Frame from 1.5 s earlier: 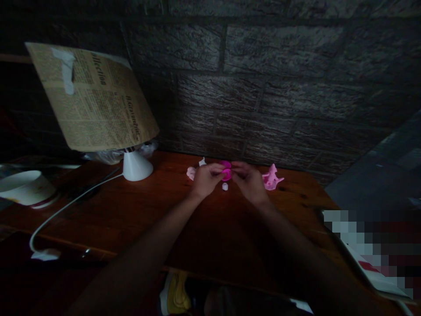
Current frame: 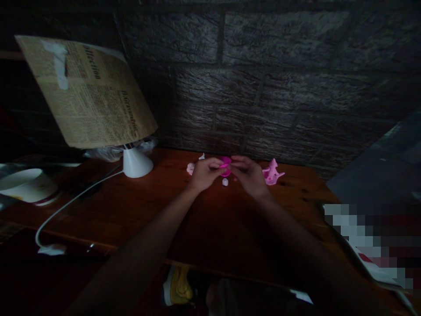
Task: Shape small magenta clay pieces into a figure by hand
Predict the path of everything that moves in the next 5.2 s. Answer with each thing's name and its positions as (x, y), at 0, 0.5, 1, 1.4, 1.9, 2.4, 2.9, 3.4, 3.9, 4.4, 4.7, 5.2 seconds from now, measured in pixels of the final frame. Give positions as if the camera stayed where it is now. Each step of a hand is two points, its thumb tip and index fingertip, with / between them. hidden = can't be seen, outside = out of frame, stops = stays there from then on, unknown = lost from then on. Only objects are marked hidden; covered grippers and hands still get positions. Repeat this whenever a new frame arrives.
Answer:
left hand: (231, 170)/(226, 167) (228, 172)/(229, 170) (227, 162)/(230, 163) (225, 161)/(230, 164) (223, 161)/(225, 161) (223, 162)/(226, 157) (224, 169)/(227, 166) (226, 176)/(227, 172) (226, 177)/(227, 174) (227, 175)/(227, 171) (226, 175)/(228, 168) (222, 161)/(227, 164)
right hand: (227, 166)/(229, 160) (228, 166)/(228, 160) (231, 164)/(232, 158) (231, 164)/(229, 162) (228, 172)/(223, 167) (228, 167)/(226, 167) (231, 168)/(231, 171) (227, 178)/(226, 181) (228, 178)/(225, 179) (226, 178)/(224, 179) (225, 178)/(224, 182) (227, 174)/(224, 173)

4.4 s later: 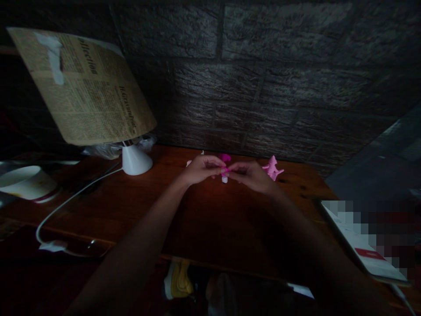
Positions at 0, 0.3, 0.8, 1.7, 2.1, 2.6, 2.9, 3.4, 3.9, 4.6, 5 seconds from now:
small magenta clay piece: (225, 172) (224, 172) (224, 166) (225, 164) (225, 165) (227, 164) (227, 162) (226, 162) (225, 161) (225, 162) (224, 158)
left hand: (226, 172)/(225, 168) (225, 172)/(227, 165) (221, 158)/(226, 161) (223, 159)/(227, 159) (224, 160)/(226, 160) (225, 163)/(227, 158) (225, 160)/(228, 156) (225, 163)/(228, 156) (223, 158)/(227, 156) (224, 160)/(227, 155) (221, 156)/(224, 153)
right hand: (224, 175)/(223, 176) (224, 175)/(223, 179) (226, 171)/(223, 170) (226, 168)/(223, 168) (226, 167)/(223, 168) (227, 168)/(222, 167) (224, 168)/(222, 165) (224, 167)/(221, 165) (226, 166)/(221, 165) (225, 166)/(222, 163) (226, 164)/(225, 160)

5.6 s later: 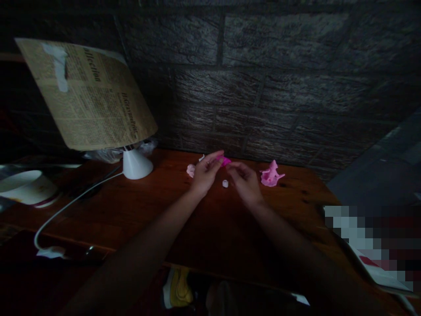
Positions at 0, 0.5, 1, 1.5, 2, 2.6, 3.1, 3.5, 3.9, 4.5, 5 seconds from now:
small magenta clay piece: (226, 162) (230, 161) (231, 159) stops
left hand: (224, 160)/(223, 152) (231, 167)/(232, 156) (232, 172)/(234, 152) (234, 171)/(235, 153) (231, 168)/(232, 151) (230, 167)/(234, 157) (232, 170)/(233, 153) (234, 173)/(235, 154) (231, 168)/(231, 152) (235, 174)/(234, 155) (234, 173)/(233, 153)
right hand: (226, 165)/(226, 166) (234, 162)/(237, 158) (238, 159)/(240, 157) (238, 157)/(240, 157) (239, 155)/(240, 153) (236, 159)/(237, 156) (233, 160)/(236, 152) (237, 156)/(239, 152) (236, 156)/(235, 151) (236, 158)/(237, 153) (233, 161)/(235, 152)

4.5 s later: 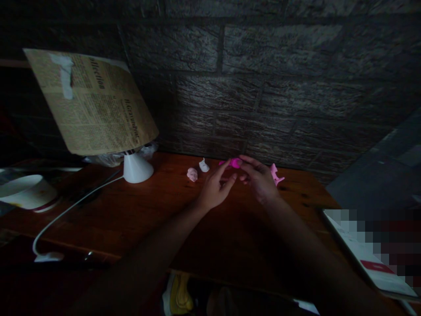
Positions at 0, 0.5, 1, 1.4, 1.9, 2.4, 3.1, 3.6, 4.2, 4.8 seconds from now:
left hand: (235, 177)/(234, 159) (234, 177)/(233, 157) (237, 182)/(236, 159) (238, 181)/(234, 157) (241, 186)/(240, 161) (235, 174)/(236, 159) (236, 178)/(235, 160) (237, 175)/(239, 159) (231, 167)/(233, 159) (230, 168)/(229, 163)
right hand: (236, 162)/(237, 157) (232, 165)/(235, 156) (234, 164)/(236, 158) (235, 164)/(237, 157) (236, 165)/(239, 158) (232, 165)/(235, 157) (235, 165)/(238, 157) (232, 164)/(232, 158) (232, 168)/(235, 154) (224, 174)/(230, 154)

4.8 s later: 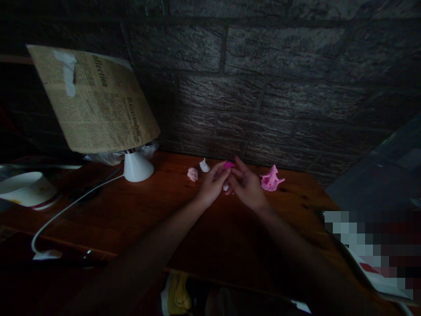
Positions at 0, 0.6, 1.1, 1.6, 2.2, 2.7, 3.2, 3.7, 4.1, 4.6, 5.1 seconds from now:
small magenta clay piece: (230, 165) (226, 168) (230, 172) (233, 174) (234, 174) (235, 172) (237, 172) (230, 166) (233, 166) (233, 168) (235, 169)
left hand: (231, 168)/(231, 163) (224, 162)/(228, 166) (230, 166)/(233, 170) (234, 173)/(237, 172) (234, 176)/(236, 171) (235, 173)/(236, 168) (234, 172)/(235, 168) (227, 165)/(227, 164) (231, 168)/(229, 164) (230, 167)/(230, 163) (234, 171)/(234, 164)
right hand: (226, 175)/(232, 154) (232, 169)/(229, 164) (233, 171)/(230, 168) (234, 173)/(229, 171) (235, 175)/(229, 173) (238, 171)/(231, 169) (238, 172)/(230, 167) (236, 168)/(236, 161) (232, 169)/(230, 169) (235, 168)/(234, 170) (238, 168)/(242, 173)

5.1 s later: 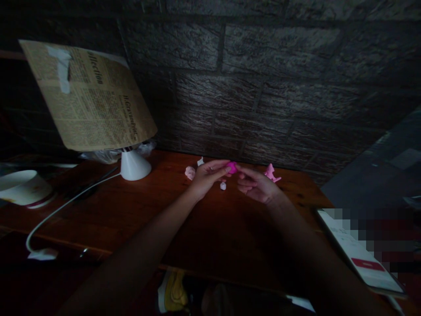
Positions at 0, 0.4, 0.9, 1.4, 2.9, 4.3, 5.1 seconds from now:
right hand: (234, 167)/(239, 171) (235, 169)/(241, 178) (233, 168)/(232, 173) (231, 169)/(228, 170) (233, 165)/(236, 176) (233, 170)/(240, 178) (235, 166)/(234, 170)

